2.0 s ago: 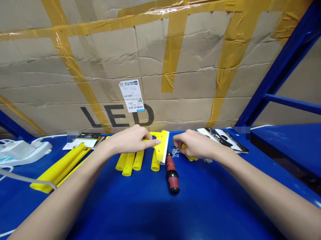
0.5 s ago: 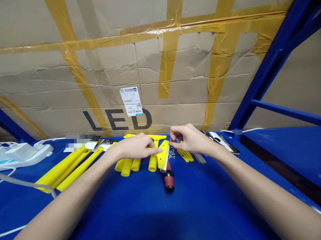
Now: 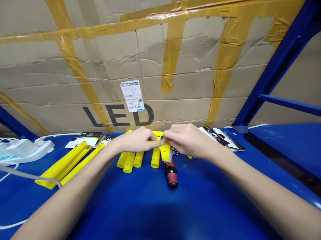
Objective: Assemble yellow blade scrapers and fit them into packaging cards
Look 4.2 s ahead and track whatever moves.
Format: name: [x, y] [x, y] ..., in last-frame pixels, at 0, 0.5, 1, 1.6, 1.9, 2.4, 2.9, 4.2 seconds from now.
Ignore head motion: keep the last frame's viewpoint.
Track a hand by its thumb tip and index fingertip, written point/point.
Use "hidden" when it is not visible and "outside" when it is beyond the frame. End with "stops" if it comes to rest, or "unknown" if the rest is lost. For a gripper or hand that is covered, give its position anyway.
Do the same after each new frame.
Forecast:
right hand: [169, 138]/[171, 143] [171, 139]/[171, 143] [180, 139]/[172, 143] [177, 140]/[172, 144] [179, 140]/[170, 142] [173, 141]/[169, 145] unknown

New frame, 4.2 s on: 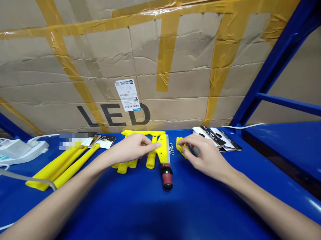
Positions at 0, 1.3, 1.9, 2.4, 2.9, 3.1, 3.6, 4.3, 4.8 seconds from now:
yellow blade scraper: [150, 148] [153, 153] [152, 149] [161, 152] [162, 153] [161, 154] [141, 148] [143, 149] [143, 151]
left hand: [161, 148]/[141, 151] [164, 149]/[146, 158] [163, 146]/[144, 156] [164, 157]/[173, 145] [153, 157]/[176, 160] [152, 158]/[175, 163] [152, 145]/[156, 137] [147, 146]/[155, 132] [150, 148]/[155, 134]
right hand: [184, 148]/[177, 147] [176, 153]/[171, 154] [177, 160]/[165, 154] [184, 151]/[177, 152] [185, 152]/[178, 152] [184, 153]/[177, 153] [182, 149]/[175, 146] [177, 156]/[173, 156] [180, 153]/[180, 158]

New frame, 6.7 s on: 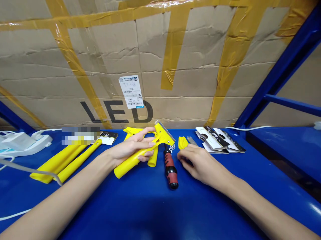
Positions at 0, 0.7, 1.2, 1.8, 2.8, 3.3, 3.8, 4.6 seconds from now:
yellow blade scraper: [146, 149] [156, 162] [154, 163] [127, 154] [126, 155] [126, 156] [130, 162] [134, 168]
red and black screwdriver: [170, 165] [170, 165] [170, 165] [167, 163] [182, 146] [179, 147] [183, 140] [185, 139]
left hand: [157, 144]/[159, 132] [173, 158]/[174, 147] [169, 162]/[171, 149] [140, 142]/[138, 129] [137, 141]/[134, 131] [139, 144]/[135, 133] [145, 147]/[137, 136] [151, 152]/[138, 141]
right hand: [181, 158]/[180, 163] [184, 148]/[191, 155] [175, 148]/[183, 142] [164, 172]/[161, 168] [181, 148]/[180, 142] [182, 150]/[178, 144] [196, 132]/[195, 129] [196, 135]/[196, 129]

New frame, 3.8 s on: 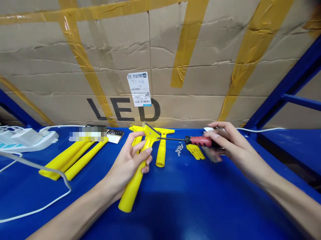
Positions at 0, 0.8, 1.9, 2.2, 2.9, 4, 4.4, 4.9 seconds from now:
yellow blade scraper: [141, 163] [145, 169] [145, 171] [144, 170] [144, 169] [143, 170] [140, 167] [146, 172]
left hand: [157, 147]/[148, 136] [164, 153]/[149, 141] [162, 152]/[148, 142] [162, 153]/[148, 141] [162, 152]/[148, 140] [160, 151]/[147, 139] [156, 148]/[145, 137] [161, 151]/[150, 141]
right hand: [211, 133]/[208, 130] [212, 136]/[210, 130] [213, 135]/[213, 132] [211, 138]/[211, 130] [211, 137]/[209, 133] [209, 139]/[205, 136] [206, 138]/[203, 140] [208, 141]/[211, 138]

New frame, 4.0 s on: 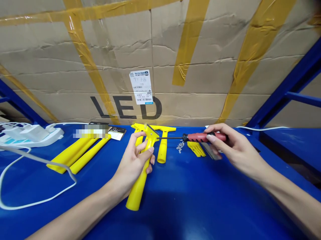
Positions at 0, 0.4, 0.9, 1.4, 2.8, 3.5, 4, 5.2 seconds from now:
yellow blade scraper: [144, 164] [141, 162] [147, 166] [148, 170] [146, 164] stops
red and black screwdriver: [195, 137] [193, 139] [203, 136] [201, 138] [197, 137] [196, 136] [197, 135] [196, 138]
right hand: [208, 135]/[205, 133] [206, 134]/[203, 136] [207, 138]/[210, 134] [207, 140]/[209, 135] [217, 128]/[215, 132] [216, 129]/[212, 128] [216, 132]/[212, 131] [214, 130]/[207, 134]

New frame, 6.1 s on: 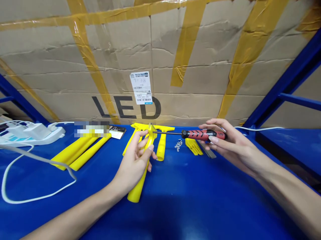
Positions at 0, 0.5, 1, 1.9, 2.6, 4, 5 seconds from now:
yellow blade scraper: [143, 161] [142, 160] [142, 158] [143, 157] [142, 157] [174, 150] [150, 135]
red and black screwdriver: [195, 135] [191, 137] [190, 137] [195, 142] [190, 145] [204, 159] [204, 159]
black and white packaging card: [216, 133] [216, 133] [216, 133] [216, 133] [216, 133] [222, 134] [188, 142]
left hand: [160, 145]/[151, 136] [156, 143]/[149, 135] [156, 143]/[148, 135] [156, 145]/[152, 134] [158, 140]/[147, 128] [182, 128]/[188, 134] [151, 131]/[150, 127]
right hand: [208, 135]/[206, 127] [205, 132]/[201, 133] [205, 132]/[200, 134] [197, 136]/[196, 140] [188, 148]/[188, 134] [227, 138]/[217, 130] [191, 142]/[196, 140]

